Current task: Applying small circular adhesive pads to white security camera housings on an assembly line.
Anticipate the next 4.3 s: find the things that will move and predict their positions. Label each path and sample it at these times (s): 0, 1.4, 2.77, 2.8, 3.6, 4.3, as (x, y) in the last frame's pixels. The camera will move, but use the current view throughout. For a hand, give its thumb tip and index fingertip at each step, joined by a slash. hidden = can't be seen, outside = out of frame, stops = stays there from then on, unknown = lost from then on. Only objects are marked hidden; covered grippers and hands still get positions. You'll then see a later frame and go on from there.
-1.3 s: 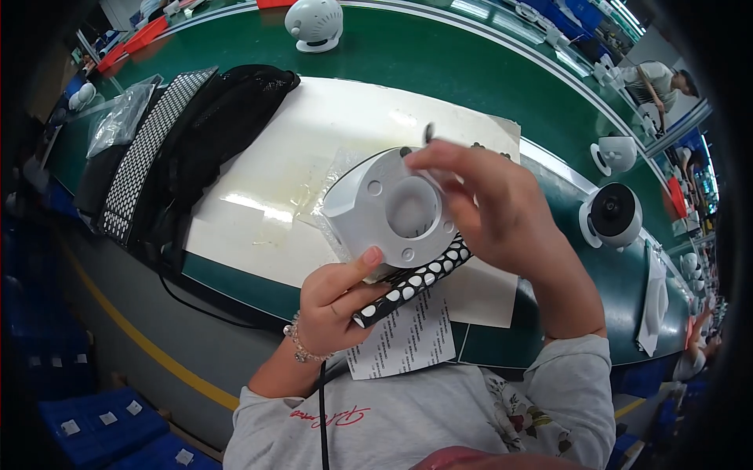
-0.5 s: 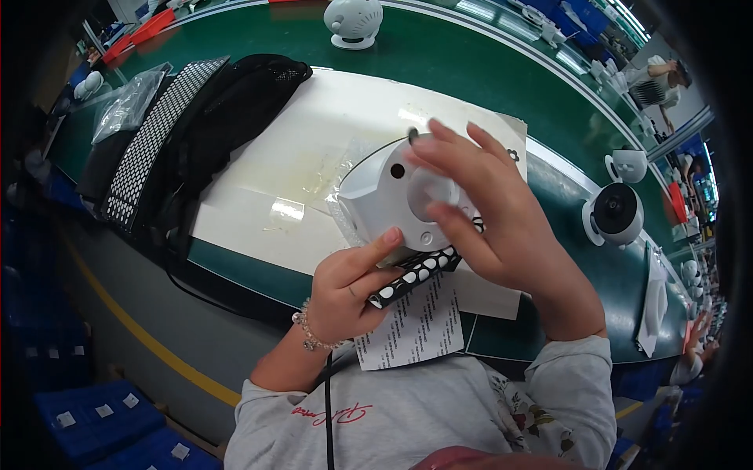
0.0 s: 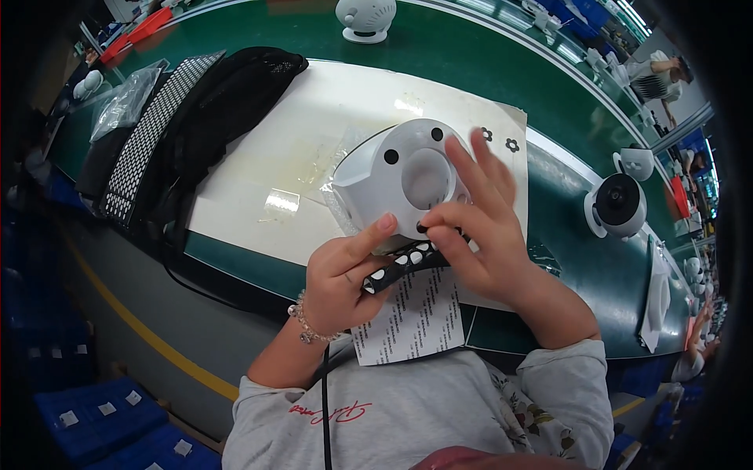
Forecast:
white round camera housing: (400, 184) (437, 167) (608, 122) stops
white round camera housing: (366, 15) (366, 15) (480, 36) (485, 37) (402, 169) (402, 169)
black adhesive pad sheet with white backing: (409, 288) (417, 280) (436, 276) (437, 278) (413, 269) (413, 270)
left hand: (387, 266)/(388, 257) (386, 270)/(384, 258) (403, 284)/(405, 271) (404, 284)/(406, 272) (385, 273)/(366, 253) (375, 268)/(358, 253)
right hand: (435, 236)/(436, 222) (463, 203)/(450, 173) (455, 65)/(462, 51) (461, 64)/(468, 51) (485, 218)/(479, 170) (471, 239)/(484, 218)

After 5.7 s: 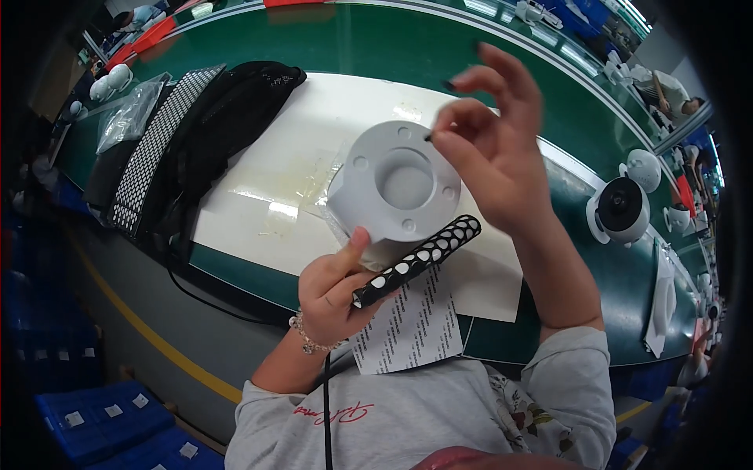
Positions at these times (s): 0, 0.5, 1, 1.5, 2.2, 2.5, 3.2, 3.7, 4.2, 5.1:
white round camera housing: (393, 188) (395, 195) (396, 199) (391, 196) (386, 201) (389, 201) (394, 200) (398, 202) (465, 146) (623, 151)
black adhesive pad sheet with white backing: (412, 284) (413, 287) (413, 287) (412, 289) (405, 299) (405, 299) (407, 292) (411, 293) (416, 293) (420, 291)
right hand: (448, 147)/(489, 49) (430, 153)/(426, 62) (432, 144)/(432, 57) (437, 165)/(441, 88) (432, 235)/(429, 207) (430, 244)/(435, 241) (432, 286)/(437, 271) (473, 226)/(471, 211) (532, 134)/(517, 121) (588, 240)/(602, 227)

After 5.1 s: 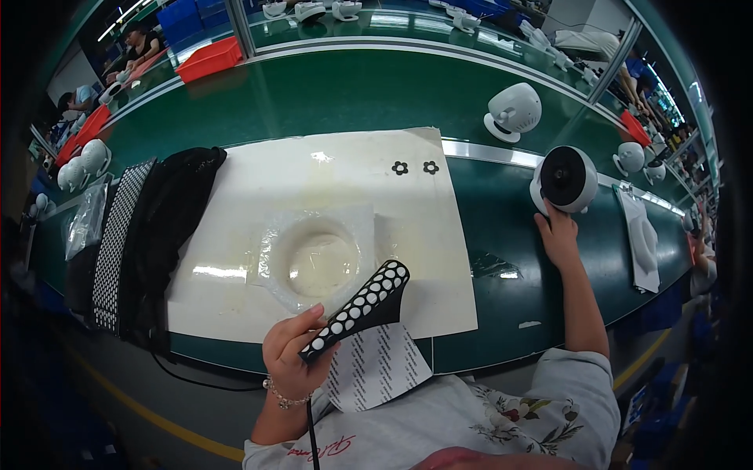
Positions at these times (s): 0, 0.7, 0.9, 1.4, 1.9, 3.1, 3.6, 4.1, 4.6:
white round camera housing: (564, 181) (310, 259) (306, 252) (310, 249) (310, 249) (310, 249) (313, 256) (325, 253) (307, 264)
black adhesive pad sheet with white backing: (368, 329) (370, 334) (362, 331) (351, 339) (348, 334) (358, 320) (365, 326) (364, 331) (362, 334)
left hand: (337, 337)/(316, 334) (346, 342)/(330, 330) (342, 339)/(325, 323) (339, 336)/(330, 326) (340, 342)/(332, 332) (344, 337)/(328, 330) (346, 332)/(329, 331) (344, 333)/(333, 331) (343, 333)/(335, 328)
right hand: (538, 218)/(548, 200) (321, 208)/(316, 197) (347, 222)/(339, 198) (366, 337)/(357, 331) (362, 354)/(357, 364) (378, 389)/(361, 407) (331, 201)/(323, 112) (332, 235)/(287, 201) (311, 246)/(268, 200)

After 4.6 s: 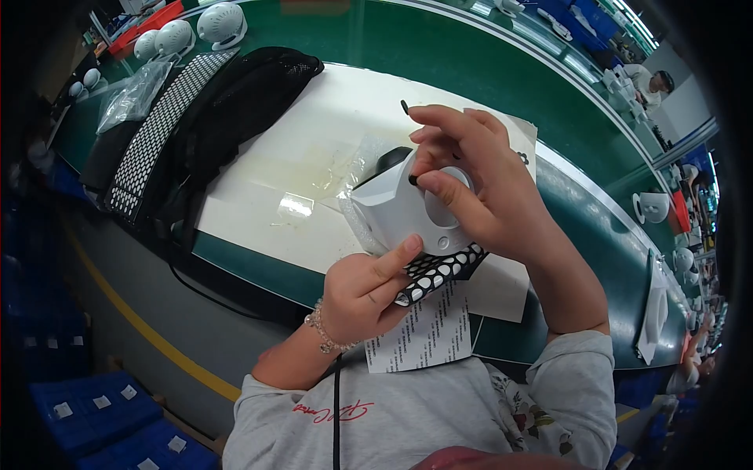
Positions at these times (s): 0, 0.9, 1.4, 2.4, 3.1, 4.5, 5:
white round camera housing: (409, 202) (419, 199) (419, 201) (442, 173) (592, 131) (617, 161) (617, 161)
black adhesive pad sheet with white backing: (428, 294) (427, 295) (431, 291) (434, 288) (433, 268) (447, 228) (447, 228)
left hand: (407, 286)/(404, 279) (411, 289)/(408, 266) (414, 291)/(384, 293) (407, 288)/(389, 280) (393, 225)/(393, 208) unknown
right hand: (435, 185)/(416, 120) (453, 270)/(460, 245) (458, 294)/(459, 286) (512, 176)/(497, 165) (573, 146)/(574, 143) (665, 417)/(688, 367) unknown

